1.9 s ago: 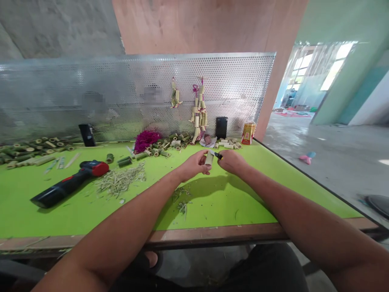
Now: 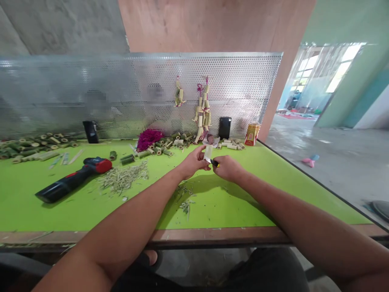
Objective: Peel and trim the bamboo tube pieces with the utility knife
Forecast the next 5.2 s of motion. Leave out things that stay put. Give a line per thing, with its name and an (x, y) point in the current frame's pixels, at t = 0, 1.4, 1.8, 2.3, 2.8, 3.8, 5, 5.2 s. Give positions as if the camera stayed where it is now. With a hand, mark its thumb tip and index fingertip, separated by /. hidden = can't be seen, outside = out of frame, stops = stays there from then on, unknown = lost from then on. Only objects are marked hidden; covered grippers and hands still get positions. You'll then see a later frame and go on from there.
short peeled bamboo tube: (208, 153) (209, 156) (213, 161) (211, 160) (212, 156) (211, 163) (217, 164) (212, 158)
yellow and black utility knife: (215, 163) (217, 163) (232, 150) (221, 157) (234, 156) (220, 159) (235, 147) (229, 149)
left hand: (213, 163)/(211, 146) (213, 165)/(211, 148) (215, 170)/(215, 152) (215, 171)/(216, 153) (211, 163)/(216, 152) (215, 174)/(218, 164) (217, 178)/(223, 157) (215, 169)/(216, 151)
right hand: (216, 167)/(215, 169) (219, 167)/(218, 167) (232, 156)/(231, 156) (224, 162)/(223, 162) (225, 155)/(221, 151) (220, 165)/(211, 161) (233, 153)/(232, 152) (226, 154)/(223, 152)

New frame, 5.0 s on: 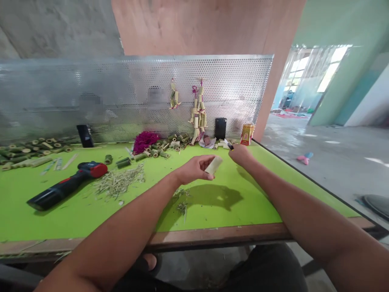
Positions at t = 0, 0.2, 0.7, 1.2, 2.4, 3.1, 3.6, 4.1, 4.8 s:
short peeled bamboo tube: (213, 165) (208, 159) (210, 160) (206, 157) (210, 161) (206, 161) (208, 159) (204, 156) (209, 159)
yellow and black utility knife: (232, 148) (225, 150) (222, 166) (216, 161) (223, 166) (215, 161) (217, 158) (223, 149) (223, 162)
left hand: (214, 179)/(219, 158) (211, 170)/(213, 152) (213, 171)/(213, 152) (212, 166)/(207, 150) (214, 172)/(213, 152) (213, 170)/(206, 157) (214, 170)/(208, 155) (211, 166)/(206, 147) (212, 166)/(212, 147)
right hand: (230, 153)/(229, 153) (223, 155)/(220, 153) (209, 159)/(214, 164) (216, 165)/(215, 165) (211, 157)/(214, 163) (215, 167)/(213, 166) (214, 161)/(214, 162) (223, 155)/(220, 153) (211, 159)/(211, 159)

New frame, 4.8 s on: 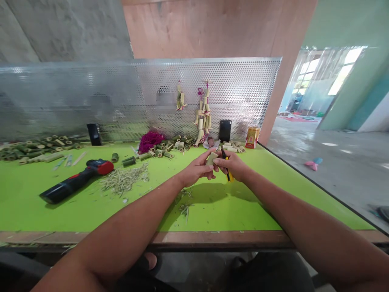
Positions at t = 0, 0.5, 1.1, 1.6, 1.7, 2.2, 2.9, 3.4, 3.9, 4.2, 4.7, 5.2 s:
short peeled bamboo tube: (211, 161) (208, 157) (208, 161) (209, 157) (221, 172) (209, 157) (208, 161) (208, 158) (203, 157) (200, 158) (203, 157) (205, 155)
yellow and black utility knife: (226, 164) (226, 163) (218, 161) (220, 157) (243, 146) (226, 154) (226, 166) (225, 166) (227, 166) (228, 164) (219, 160) (217, 162)
left hand: (214, 168)/(215, 149) (213, 161)/(213, 153) (211, 163)/(209, 166) (214, 162)/(211, 166) (225, 176)/(223, 177) (213, 161)/(216, 155) (213, 166)/(215, 155) (212, 162)/(209, 154) (203, 151)/(205, 151) (201, 150)/(206, 151) (208, 160)/(207, 157) (211, 160)/(210, 152)
right hand: (214, 161)/(214, 160) (214, 156)/(214, 160) (219, 165)/(218, 166) (225, 156)/(225, 156) (238, 151)/(238, 152) (223, 158)/(220, 157) (213, 158)/(215, 162) (213, 164)/(213, 161) (217, 160)/(216, 156) (219, 159)/(217, 154) (212, 164)/(212, 162) (214, 166)/(216, 168)

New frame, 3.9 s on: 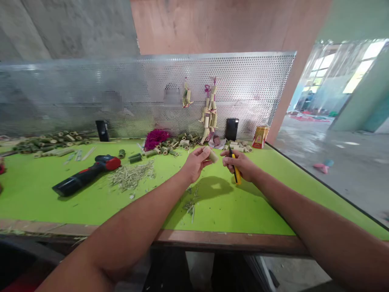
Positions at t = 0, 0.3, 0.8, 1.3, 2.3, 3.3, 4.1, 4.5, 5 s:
yellow and black utility knife: (235, 165) (235, 164) (225, 160) (223, 161) (222, 162) (223, 160) (225, 160) (223, 161) (222, 162)
left hand: (210, 149)/(212, 150) (208, 149)/(213, 149) (215, 159)/(213, 156) (218, 159)/(217, 150) (222, 159)/(214, 157) (225, 161)/(212, 160) (217, 157)/(215, 157) (216, 156)/(217, 153) (224, 160)/(215, 156)
right hand: (224, 160)/(222, 155) (226, 159)/(223, 153) (218, 163)/(219, 161) (220, 165)/(222, 167) (222, 165)/(222, 167) (224, 163)/(222, 162) (224, 164)/(222, 164) (224, 166)/(222, 166) (223, 165)/(222, 167)

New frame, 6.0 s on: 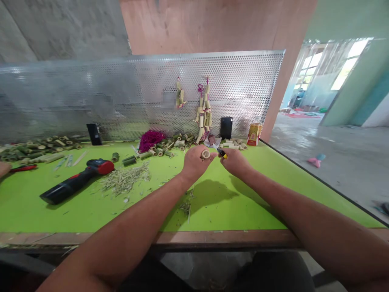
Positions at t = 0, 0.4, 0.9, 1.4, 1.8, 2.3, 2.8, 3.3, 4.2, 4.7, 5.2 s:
left hand: (216, 153)/(206, 157) (210, 154)/(209, 151) (210, 154)/(210, 150) (212, 160)/(212, 151) (218, 158)/(209, 154) (220, 158)/(209, 155) (219, 156)/(208, 156) (212, 156)/(210, 152) (218, 159)/(209, 155) (219, 158)/(209, 157) (212, 155)/(210, 153)

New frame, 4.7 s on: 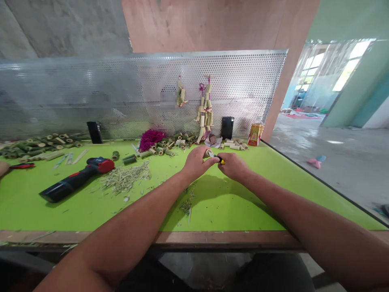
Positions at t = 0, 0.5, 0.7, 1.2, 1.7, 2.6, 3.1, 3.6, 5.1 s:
left hand: (220, 157)/(210, 157) (213, 155)/(211, 153) (212, 155)/(213, 145) (212, 154)/(213, 149) (217, 157)/(212, 153) (218, 156)/(212, 157) (213, 154)/(215, 149) (214, 158)/(215, 153) (218, 155)/(214, 150)

